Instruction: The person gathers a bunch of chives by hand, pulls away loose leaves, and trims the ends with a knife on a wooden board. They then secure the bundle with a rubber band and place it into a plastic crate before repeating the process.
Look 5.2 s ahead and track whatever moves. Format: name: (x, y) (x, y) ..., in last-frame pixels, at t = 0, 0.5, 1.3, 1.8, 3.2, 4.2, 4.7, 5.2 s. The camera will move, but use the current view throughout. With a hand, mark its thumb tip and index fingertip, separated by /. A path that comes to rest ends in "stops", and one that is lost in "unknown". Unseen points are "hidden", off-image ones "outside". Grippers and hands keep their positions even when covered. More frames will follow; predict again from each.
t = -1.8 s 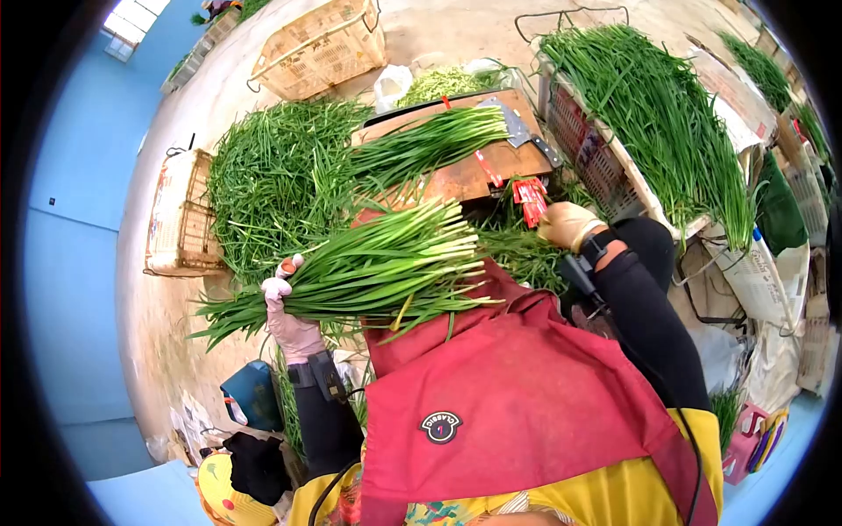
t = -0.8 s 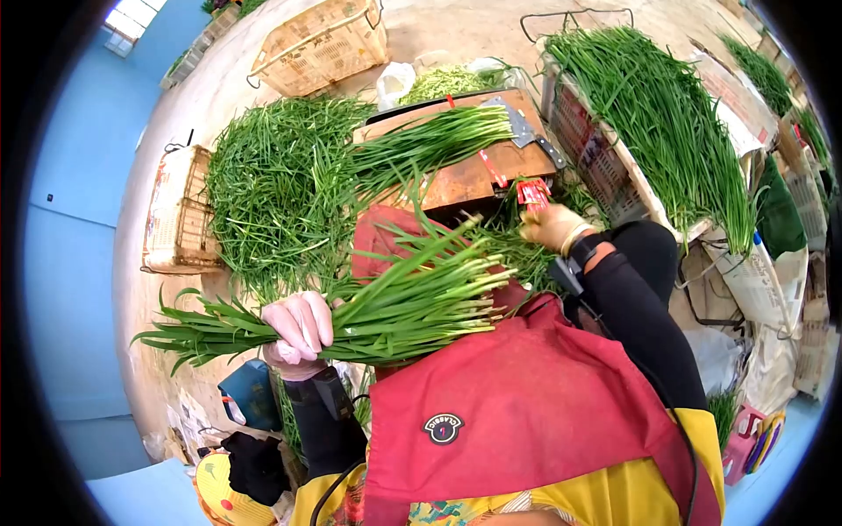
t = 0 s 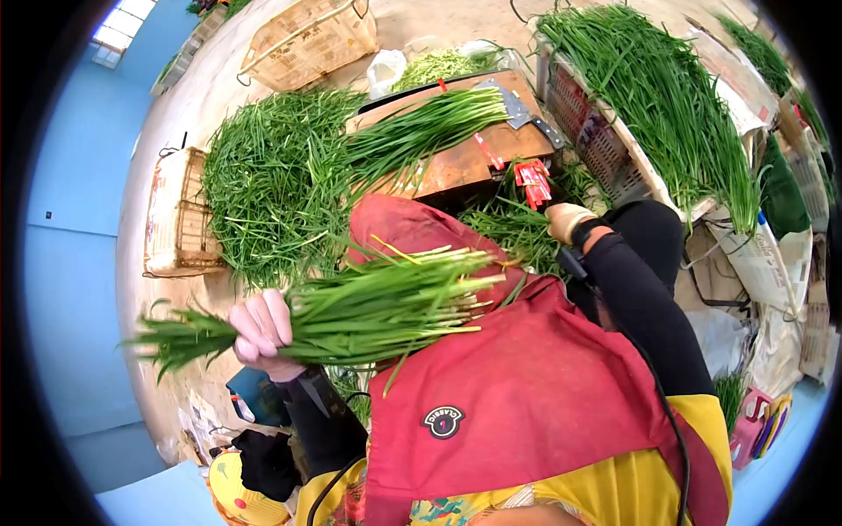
bunch of green chives: (339, 316) (353, 266) (362, 251) (367, 249) (366, 248) (370, 244) (372, 249) (365, 255)
left hand: (247, 341)/(262, 346) (247, 268)/(262, 273) (269, 266)/(282, 264) (278, 261)/(288, 259) (282, 269)/(291, 265) (287, 270)/(297, 265) (288, 273)/(298, 269) (286, 277)/(294, 270)
right hand: (548, 229)/(550, 217) (449, 217)/(435, 207) (457, 209)/(445, 201) (521, 220)/(519, 189) (458, 229)/(463, 215) (442, 228)/(436, 228) (511, 225)/(517, 227) (534, 219)/(533, 213)

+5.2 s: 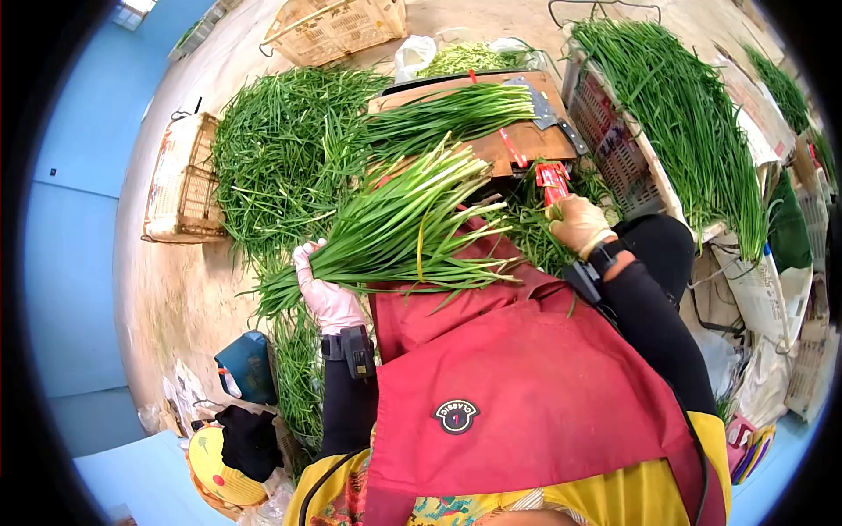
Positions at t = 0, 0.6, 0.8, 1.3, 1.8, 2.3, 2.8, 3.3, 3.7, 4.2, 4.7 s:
left hand: (295, 251)/(305, 245) (285, 249)/(294, 242) (287, 248)/(298, 239) (290, 242)/(302, 234) (299, 237)/(313, 233) (301, 235)/(316, 233) (295, 247)/(308, 240) stops
right hand: (555, 220)/(554, 214) (467, 224)/(474, 206) (460, 238)/(459, 214) (542, 219)/(544, 217) (481, 198)/(474, 197) (509, 212)/(509, 183) (523, 221)/(530, 222) (506, 236)/(508, 234) (493, 243)/(484, 226) (513, 205)/(512, 213) (525, 187)/(523, 197)

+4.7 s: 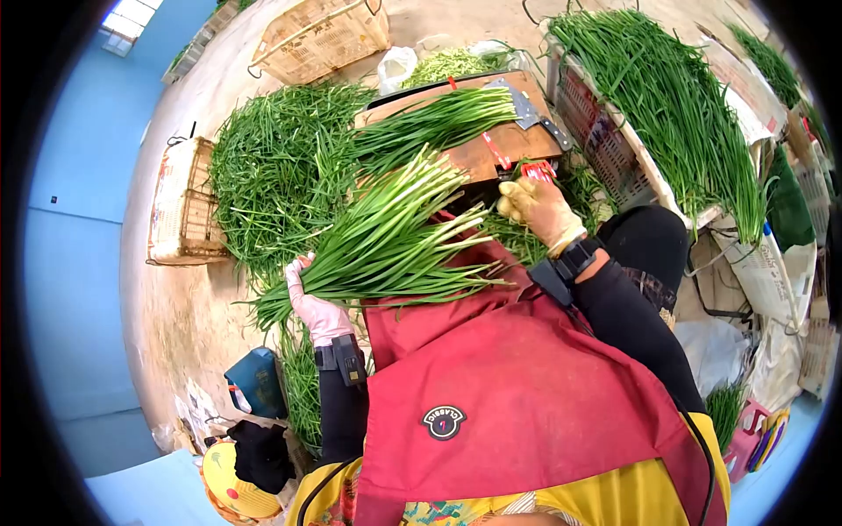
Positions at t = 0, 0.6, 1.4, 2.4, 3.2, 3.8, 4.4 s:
bunch of green chives: (374, 246) (362, 238) (410, 270) (393, 306) (391, 307) (399, 304) (401, 299)
left hand: (289, 264)/(301, 258) (264, 237)/(274, 230) (406, 339)/(404, 328) (377, 367)/(389, 364) stops
right hand: (503, 189)/(503, 199) (540, 188)/(534, 187) (562, 172)/(553, 167) (475, 223)/(461, 219) (447, 274)/(435, 254) (523, 248)/(523, 217) (528, 223)/(531, 218)

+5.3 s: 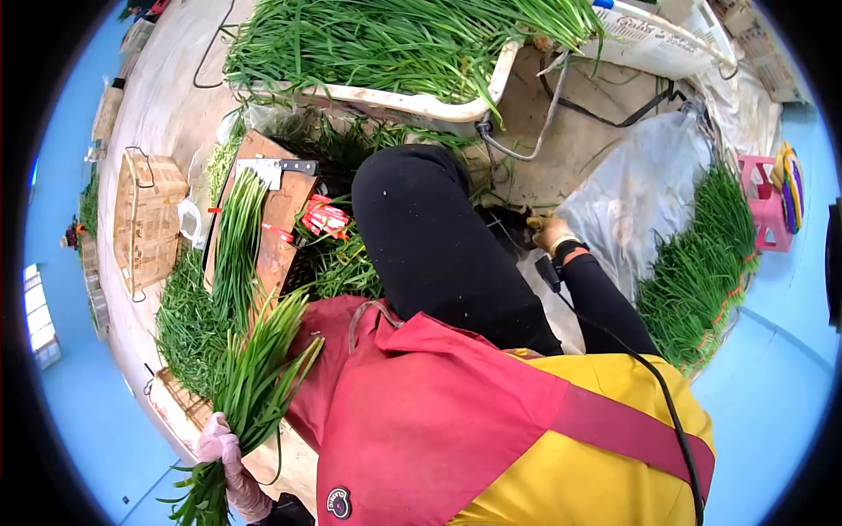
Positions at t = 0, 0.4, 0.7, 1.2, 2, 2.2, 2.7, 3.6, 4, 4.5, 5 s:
bunch of green chives: (250, 394) (196, 381) (161, 381) (256, 393) (281, 379) (282, 375) (288, 374) (282, 372) stops
left hand: (230, 442)/(225, 433) (140, 420)/(138, 406) (101, 428)/(96, 413) (214, 444)/(214, 436) (245, 423)/(246, 415) (245, 418)/(246, 411) (254, 420)/(254, 404) (252, 417)/(252, 406) (250, 421)/(249, 410) stops
right hand: (536, 232)/(532, 216) (531, 219)/(529, 214) (587, 210)/(586, 208) (320, 402)/(309, 417) (272, 336)/(270, 331) (274, 310)/(277, 310) (318, 350)/(329, 336) (261, 351)/(250, 328) (246, 351)/(223, 336) (268, 356)/(273, 332) (334, 254)/(340, 238)

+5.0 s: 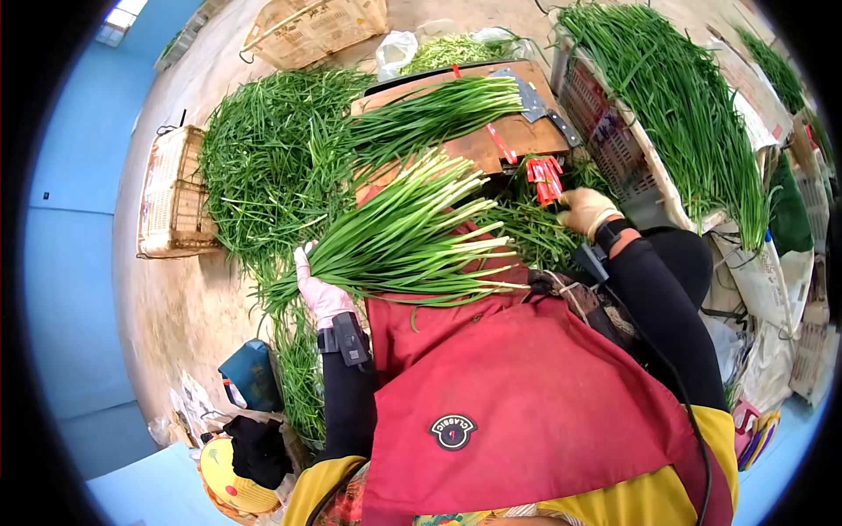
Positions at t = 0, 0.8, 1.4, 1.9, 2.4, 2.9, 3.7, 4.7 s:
bunch of green chives: (387, 245) (386, 246) (382, 244) (385, 242) (382, 245) (380, 245) (359, 89) (426, 302)
left hand: (296, 249)/(309, 242) (294, 243)/(306, 236) (291, 243)/(298, 233) (296, 243)/(306, 235) (292, 247)/(304, 238) (289, 250)/(302, 242) (128, 29)/(178, 5) (402, 281)/(401, 247)
right hand: (560, 211)/(567, 206) (520, 213)/(524, 212) (466, 204)/(459, 194) (493, 214)/(484, 206) (517, 194)/(516, 192) (529, 192)/(520, 193) (514, 266)/(450, 240) (501, 204)/(480, 201)

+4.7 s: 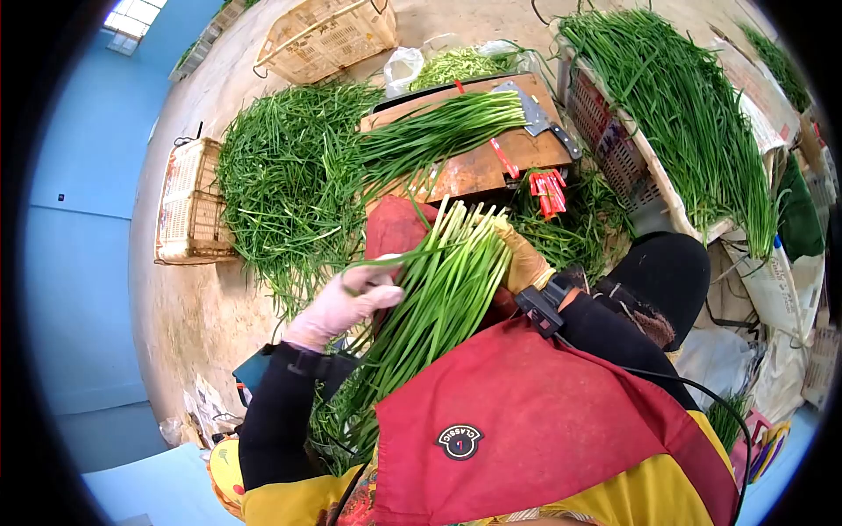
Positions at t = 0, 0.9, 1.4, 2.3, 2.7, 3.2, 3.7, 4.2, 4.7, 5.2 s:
bunch of green chives: (424, 313) (451, 316) (446, 293) (450, 287) (450, 286) (442, 287) (445, 289) (437, 294) (420, 308) (412, 253)
single long chive stalk: hidden hidden hidden hidden hidden hidden hidden (542, 152) (322, 160) hidden
left hand: (399, 293)/(401, 262) (442, 249)/(487, 222) (413, 241)/(466, 251) (466, 296)/(474, 265) (449, 293)/(462, 262) (424, 272)/(446, 266) (420, 270)/(444, 260) (416, 271)/(449, 262) (402, 287)/(428, 283) (396, 290)/(420, 282)
right hand: (496, 219)/(477, 217) (502, 236)/(465, 211) (488, 180)/(464, 171) (502, 224)/(501, 228) (602, 153)/(598, 149) (527, 174)/(515, 158) (483, 244)/(477, 228) (617, 83)/(601, 74) (394, 39)/(363, 22) (247, 399)/(201, 367)

